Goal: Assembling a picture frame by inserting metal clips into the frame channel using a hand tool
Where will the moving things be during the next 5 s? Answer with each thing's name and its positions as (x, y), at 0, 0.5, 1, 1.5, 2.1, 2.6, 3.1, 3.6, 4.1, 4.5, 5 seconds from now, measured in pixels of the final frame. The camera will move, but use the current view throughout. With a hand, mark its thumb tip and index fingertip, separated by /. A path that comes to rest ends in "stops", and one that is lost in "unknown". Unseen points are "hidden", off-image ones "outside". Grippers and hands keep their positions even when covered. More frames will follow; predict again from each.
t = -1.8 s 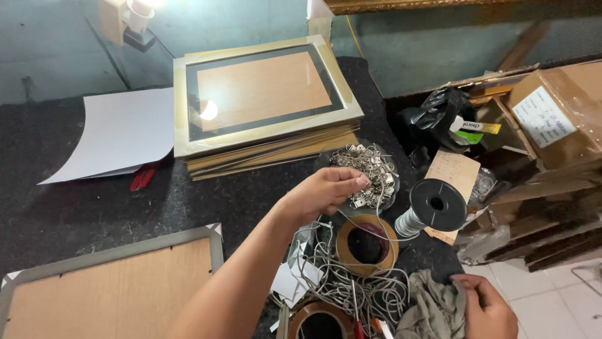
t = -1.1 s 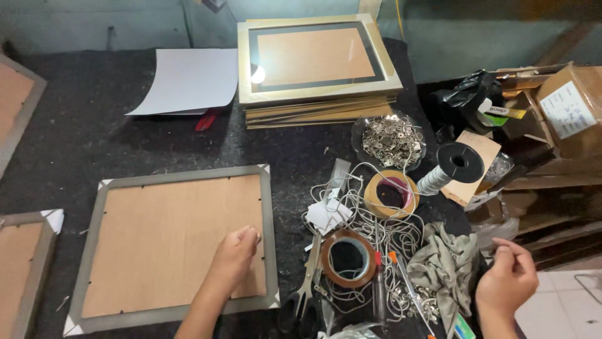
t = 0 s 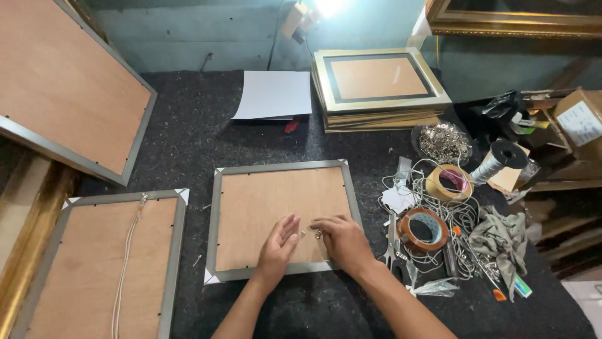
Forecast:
small metal hanger clip: (317, 234) (306, 234) (306, 234) (326, 225) (341, 218) stops
small screw: (304, 234) (301, 234) (292, 223) (306, 220) (338, 216) stops
left hand: (296, 235)/(295, 215) (304, 235)/(303, 223) (287, 223)/(287, 221) (305, 223)/(301, 220) (336, 218)/(336, 214) (335, 220)/(336, 217) (336, 221)/(336, 217) (336, 223)/(336, 218) (337, 225)/(335, 221) (336, 226)/(336, 222) (335, 221)/(334, 219)
right hand: (325, 231)/(311, 228) (309, 237)/(317, 234) (312, 236)/(302, 234) (328, 226)/(330, 226) (347, 217)/(348, 209) (345, 225)/(340, 217) (344, 221)/(341, 214) (343, 221)/(340, 215) (343, 225)/(338, 216) (342, 223)/(338, 218) (347, 221)/(344, 213)

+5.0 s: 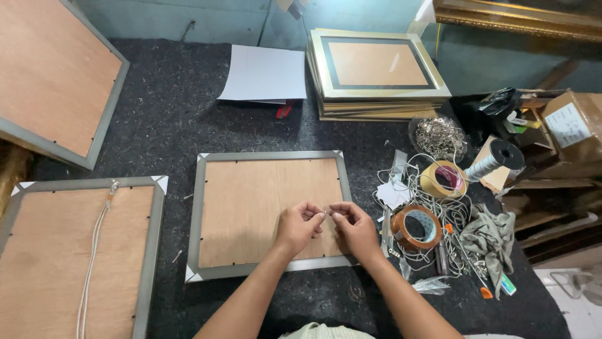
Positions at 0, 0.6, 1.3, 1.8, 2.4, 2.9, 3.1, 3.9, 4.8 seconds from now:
screwdriver with clear and red handle: (441, 252) (440, 255) (459, 222) (402, 225) (386, 241) (385, 240) (384, 241) (384, 203) (376, 202)
small metal hanger clip: (325, 213) (330, 209) (348, 206) (355, 208) (353, 206) (353, 206) (351, 206) (352, 213) (354, 213)
small screw: (325, 212) (332, 208) (350, 205) (357, 208) (355, 205) (355, 206) (353, 205) hidden hidden
left hand: (323, 216)/(321, 214) (330, 209)/(328, 213) (348, 207)/(348, 207) (354, 211)/(354, 210) (354, 207)/(353, 208) (352, 209)/(353, 209) (351, 209)/(352, 208) (349, 214)/(351, 209) (353, 224)/(351, 211)
right hand: (336, 214)/(332, 206) (444, 244)/(451, 233) (460, 237)/(479, 225) (394, 242)/(391, 227) (387, 250)/(379, 229) (386, 249)/(377, 230) (385, 250)/(377, 230) (391, 208)/(379, 188) (383, 204)/(379, 205)

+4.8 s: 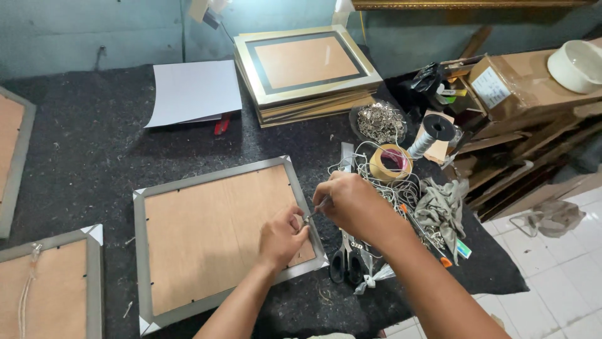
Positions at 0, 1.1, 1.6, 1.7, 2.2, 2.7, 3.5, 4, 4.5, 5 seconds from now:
screwdriver with clear and red handle: (322, 204) (322, 205) (335, 205) (333, 206) (329, 203) (323, 208) (325, 210) (329, 204) (319, 207) (319, 206)
right hand: (326, 207)/(321, 209) (325, 202)/(328, 205) (343, 208)/(338, 191) (353, 208)/(332, 197) (330, 185)/(350, 191) (336, 204)/(326, 205) (338, 208)/(331, 209) (335, 212)/(335, 187) (316, 187)/(328, 195) (324, 205)/(318, 205)

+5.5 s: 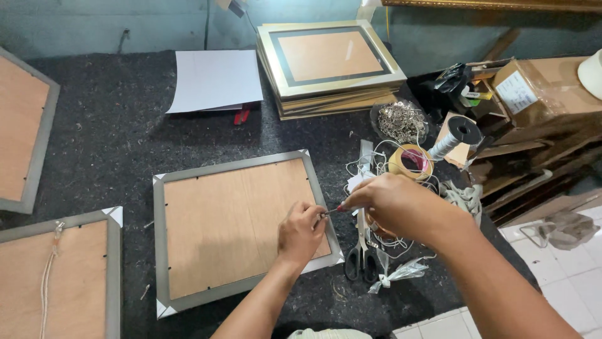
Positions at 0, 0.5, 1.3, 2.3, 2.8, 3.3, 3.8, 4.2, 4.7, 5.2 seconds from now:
right hand: (374, 210)/(349, 207) (353, 199)/(368, 212) (363, 210)/(343, 179) (353, 201)/(354, 203) (363, 205)/(345, 209) (353, 203)/(353, 179) (352, 199)/(358, 197) (367, 203)/(351, 200) (374, 207)/(355, 197) (346, 188)/(354, 190)

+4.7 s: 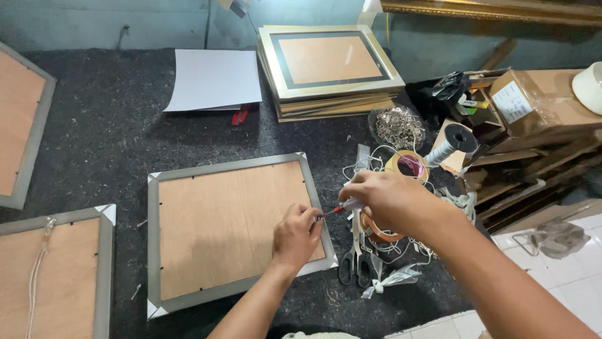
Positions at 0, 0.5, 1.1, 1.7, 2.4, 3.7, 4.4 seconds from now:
right hand: (368, 212)/(349, 201) (342, 192)/(349, 194) (346, 192)/(359, 198) (350, 192)/(355, 194) (349, 184)/(360, 192) (348, 196)/(346, 206) (360, 207)/(347, 204)

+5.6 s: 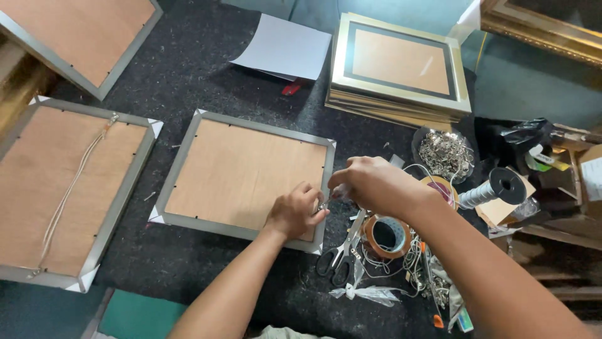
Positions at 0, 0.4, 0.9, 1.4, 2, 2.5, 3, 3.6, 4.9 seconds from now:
screwdriver with clear and red handle: (339, 192) (342, 192) (331, 194) (332, 195) (327, 196) (333, 193) (343, 199) (340, 200) (326, 196)
left hand: (324, 213)/(320, 201) (323, 211)/(322, 203) (318, 221)/(321, 203) (306, 233)/(313, 209) stops
right hand: (347, 194)/(342, 195) (350, 195)/(347, 198) (329, 194)/(334, 193) (338, 190)/(339, 193) (337, 199)/(332, 197) (350, 200)/(331, 179) (349, 190)/(360, 207) (345, 188)/(351, 196) (332, 193)/(327, 196)

